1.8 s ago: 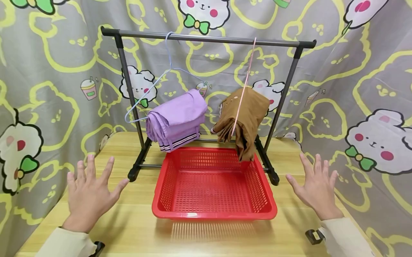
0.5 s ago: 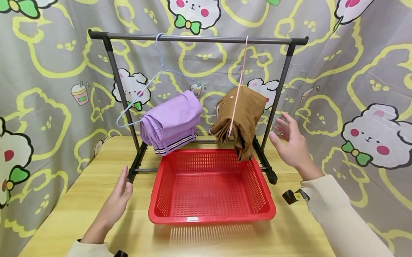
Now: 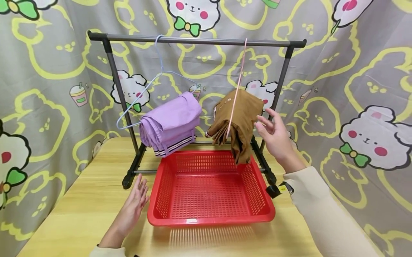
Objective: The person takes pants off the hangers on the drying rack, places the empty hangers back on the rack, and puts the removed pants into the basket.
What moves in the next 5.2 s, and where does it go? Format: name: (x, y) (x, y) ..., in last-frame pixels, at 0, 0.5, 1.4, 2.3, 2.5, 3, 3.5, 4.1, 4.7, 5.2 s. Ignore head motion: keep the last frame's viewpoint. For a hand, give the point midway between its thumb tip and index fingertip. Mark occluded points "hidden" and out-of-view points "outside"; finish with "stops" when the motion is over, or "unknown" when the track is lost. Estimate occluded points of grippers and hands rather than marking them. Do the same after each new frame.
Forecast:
pink wire hanger: (237, 91) (237, 91) (237, 90) (238, 89) (237, 89) (239, 86) stops
brown pants with striped waistband: (237, 119) (237, 119) (235, 111) (226, 117) (225, 117) (228, 116) (228, 117) (230, 116) stops
left hand: (138, 181) (145, 190) (150, 193) stops
right hand: (262, 115) (249, 112) (230, 111) (231, 109) (232, 108) (238, 108) (239, 108) (241, 106) (244, 108) (250, 109)

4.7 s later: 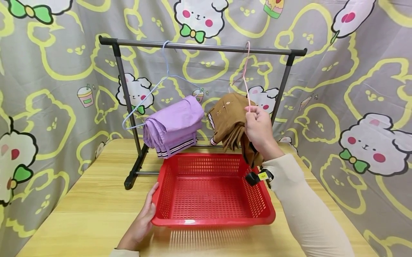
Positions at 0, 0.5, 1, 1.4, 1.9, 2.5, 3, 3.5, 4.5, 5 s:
pink wire hanger: (243, 89) (244, 88) (246, 87) (247, 85) (246, 85) (246, 89) (247, 94) (252, 98) (253, 100) (256, 102)
brown pants with striped waistband: (233, 120) (235, 121) (236, 120) (236, 119) (235, 119) (236, 123) (240, 128) (246, 131) (248, 133) (248, 134)
right hand: (247, 111) (253, 113) (257, 112) (258, 112) (258, 114) (264, 118) (269, 121) (277, 123) (288, 129) (296, 132)

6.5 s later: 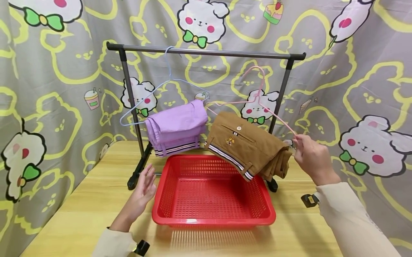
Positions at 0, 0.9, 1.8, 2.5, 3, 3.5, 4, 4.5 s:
left hand: (153, 175) (173, 157) (190, 154) (202, 157) (212, 157) (225, 156) (228, 151) (230, 151)

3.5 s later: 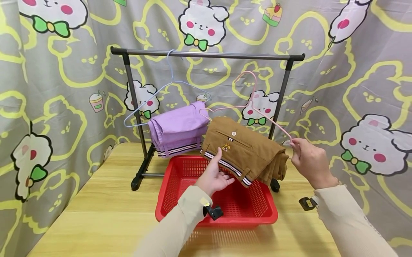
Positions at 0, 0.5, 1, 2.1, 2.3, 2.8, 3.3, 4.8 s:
left hand: (226, 156) (229, 151) (231, 151) (239, 151) stops
right hand: (296, 142) (296, 143) (297, 143) (298, 145) (299, 145) (299, 146) (295, 147) (292, 155)

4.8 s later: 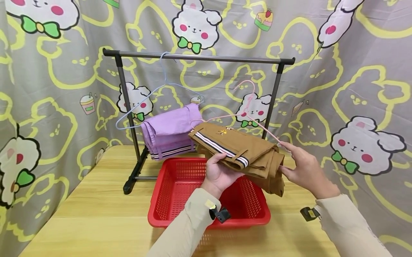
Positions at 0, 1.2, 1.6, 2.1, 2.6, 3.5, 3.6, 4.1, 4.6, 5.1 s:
pink wire hanger: (243, 125) (244, 125) (244, 125) (243, 124) (247, 126) (246, 129) (245, 129) (247, 128) (252, 127) (252, 128)
brown pants with striped waistband: (238, 152) (238, 150) (238, 149) (236, 147) (235, 148) (232, 151) (231, 151) (228, 152) (229, 152) (225, 151)
left hand: (233, 150) (231, 149) (230, 148) (227, 148) (226, 151) (219, 156) (218, 155) (213, 156) (212, 156) (207, 156)

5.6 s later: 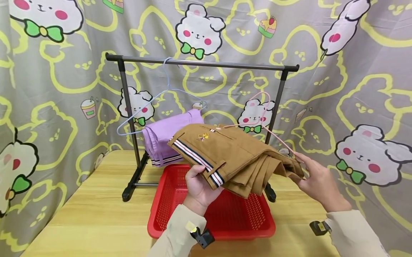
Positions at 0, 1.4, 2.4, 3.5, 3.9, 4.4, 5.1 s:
brown pants with striped waistband: (229, 158) (230, 169) (228, 172) (220, 177) (214, 180) (212, 181) (208, 185)
left hand: (210, 163) (208, 156) (205, 159) (194, 163) (197, 171) (193, 170) (192, 171)
right hand: (292, 164) (296, 167) (301, 168) (301, 168) (298, 167) (301, 167) (298, 165)

